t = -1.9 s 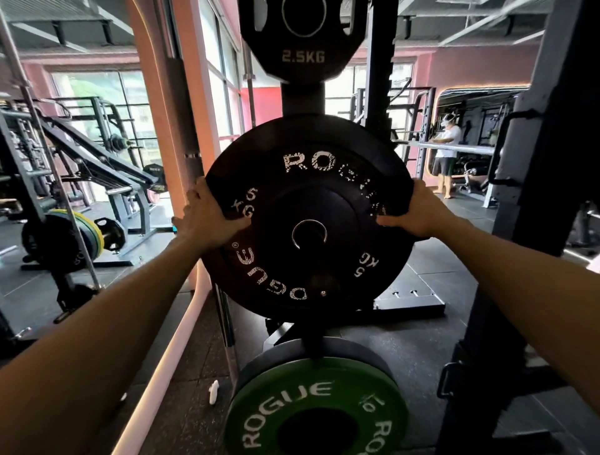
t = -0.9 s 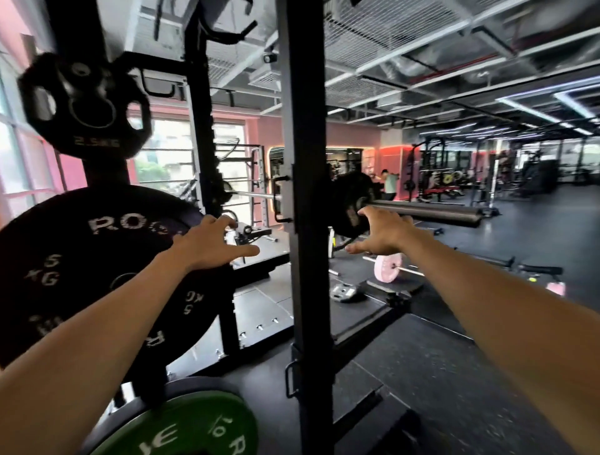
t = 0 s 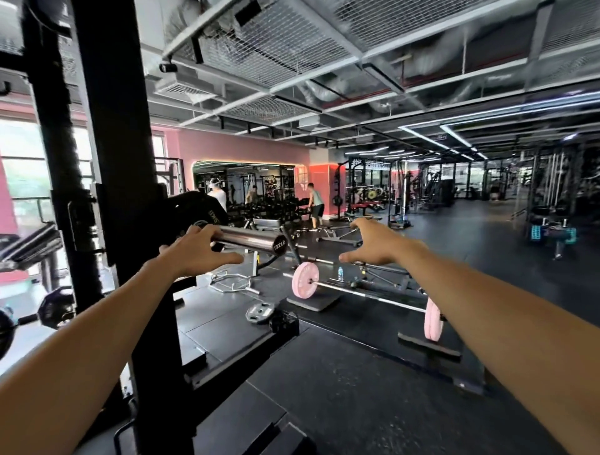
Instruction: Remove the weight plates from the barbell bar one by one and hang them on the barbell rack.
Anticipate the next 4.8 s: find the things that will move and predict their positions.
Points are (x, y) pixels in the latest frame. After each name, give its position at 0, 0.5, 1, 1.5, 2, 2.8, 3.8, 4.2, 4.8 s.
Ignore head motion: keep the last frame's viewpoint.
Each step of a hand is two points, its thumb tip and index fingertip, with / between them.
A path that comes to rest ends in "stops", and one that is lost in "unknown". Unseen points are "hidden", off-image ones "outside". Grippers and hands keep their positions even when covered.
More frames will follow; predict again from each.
black 2.5 kg Hammer Strength plate: (199, 223) (199, 223) (199, 223) (200, 228) (199, 228) (238, 238) (232, 271) outside hidden
left hand: (247, 256)/(224, 236) (203, 241)/(175, 225) (178, 221)/(163, 212) (178, 223)/(166, 221) (179, 232)/(165, 222) (212, 244)/(204, 237) (176, 282)/(156, 264) outside unknown
right hand: (336, 258)/(349, 221) (278, 237)/(285, 214) (234, 237)/(238, 222) (219, 239)/(223, 220) (218, 226)/(218, 212) (253, 224)/(255, 217) (254, 248)/(251, 235) (63, 297)/(50, 265) unknown

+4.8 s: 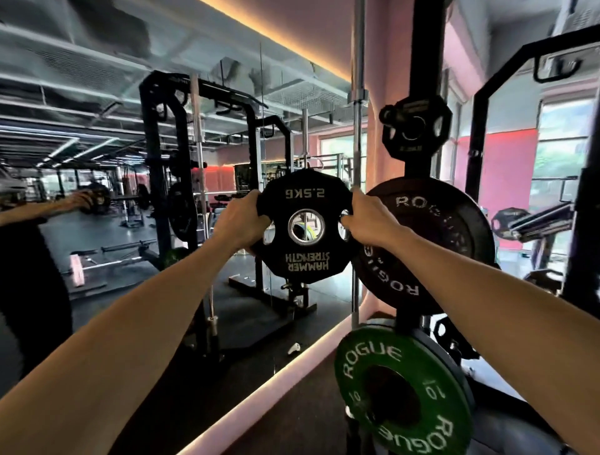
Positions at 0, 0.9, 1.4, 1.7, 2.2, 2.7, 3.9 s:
black 2.5 kg Hammer Strength plate: (306, 227) (365, 194) (383, 131) (390, 113) (407, 124) (416, 129) (412, 127)
left hand: (263, 217)/(261, 200) (337, 184)/(339, 177) (352, 124)/(355, 116) (364, 109)/(366, 100) (383, 118)/(377, 110) (391, 123)/(387, 120) (414, 203)/(402, 184)
right hand: (342, 216)/(348, 202) (396, 187)/(404, 178) (416, 121)/(425, 108) (423, 108)/(422, 106) (432, 113)/(449, 101) (443, 118)/(458, 101) (468, 207)/(490, 174)

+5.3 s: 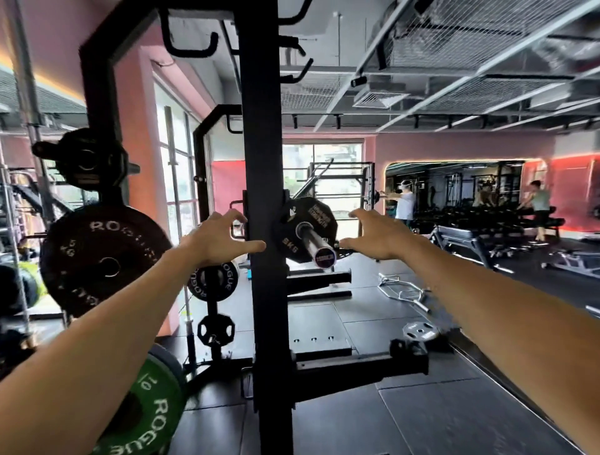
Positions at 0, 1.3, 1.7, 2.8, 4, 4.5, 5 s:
black 5 kg Hammer Strength plate: (306, 230) (302, 229) (302, 229) (320, 258) outside outside outside
left hand: (265, 244)/(247, 220) (283, 218)/(279, 204) (287, 212)/(279, 210) (280, 241)/(276, 249) outside outside outside
right hand: (337, 242)/(350, 212) (323, 240)/(330, 233) (326, 241)/(332, 230) (361, 252)/(357, 242) outside outside outside

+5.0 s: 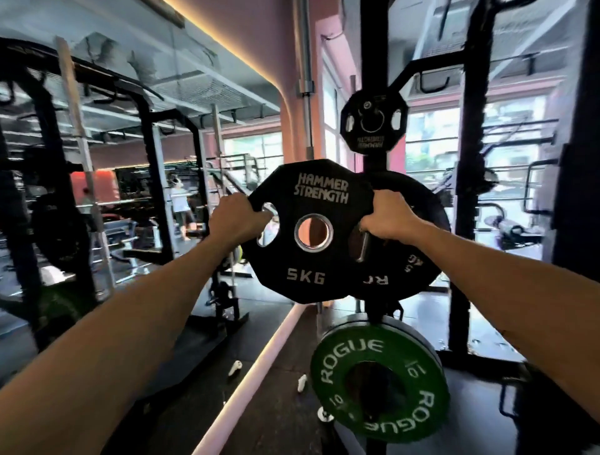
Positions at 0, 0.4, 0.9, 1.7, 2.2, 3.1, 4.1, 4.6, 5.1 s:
black 5 kg Hammer Strength plate: (313, 233) (363, 232) (367, 244) (369, 254) (371, 243) (367, 240) stops
left hand: (268, 211)/(249, 220) (324, 212)/(306, 217) (333, 227)/(322, 231) (341, 239)/(330, 236) (345, 230)/(328, 220) (358, 231)/(349, 221) (481, 264)/(436, 234) outside outside
right hand: (361, 223)/(362, 220) (418, 224)/(419, 223) (406, 237)/(413, 234) (405, 248)/(408, 244) (402, 237)/(418, 214) (399, 232)/(403, 211) (545, 270)/(534, 223) outside outside

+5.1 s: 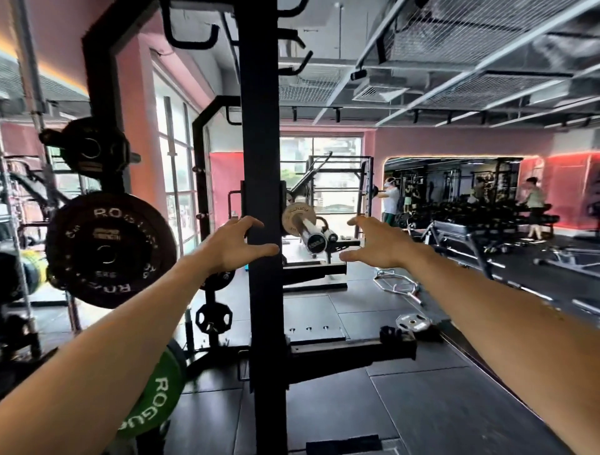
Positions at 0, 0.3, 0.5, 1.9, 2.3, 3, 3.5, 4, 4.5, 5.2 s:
small white Rogue 0.5 kg plate: (299, 219) (299, 219) (299, 219) (302, 223) (309, 234) (256, 239) outside outside outside outside
left hand: (279, 245)/(265, 222) (291, 231)/(281, 217) (288, 223)/(278, 213) (288, 219)/(285, 219) (292, 228)/(290, 227) (214, 228)/(209, 230) outside outside outside outside
right hand: (341, 255)/(350, 220) (347, 242)/(355, 219) (341, 230)/(347, 217) (314, 220)/(316, 222) (327, 231)/(328, 233) (282, 234)/(288, 236) (1, 246)/(22, 245) outside outside (1, 213)/(6, 215)

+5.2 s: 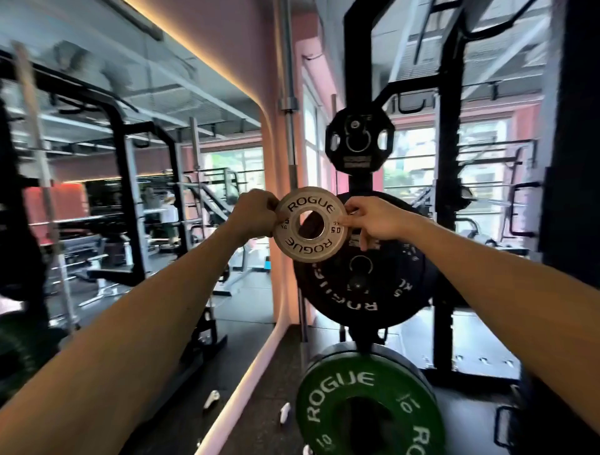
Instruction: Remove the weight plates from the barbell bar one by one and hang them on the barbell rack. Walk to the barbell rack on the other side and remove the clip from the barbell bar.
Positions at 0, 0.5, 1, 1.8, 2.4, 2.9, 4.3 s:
small white Rogue 0.5 kg plate: (310, 224) (363, 194) (361, 122) (352, 132) (352, 140) (351, 141) hidden
left hand: (286, 218)/(283, 220) (342, 183)/(336, 181) (338, 110)/(332, 111) (335, 126)/(330, 124) (337, 137)/(327, 133) (351, 186)/(341, 175) outside
right hand: (342, 219)/(345, 221) (394, 189)/(400, 192) (393, 113)/(398, 118) (373, 125)/(379, 128) (371, 133)/(378, 141) (375, 178)/(385, 171) outside

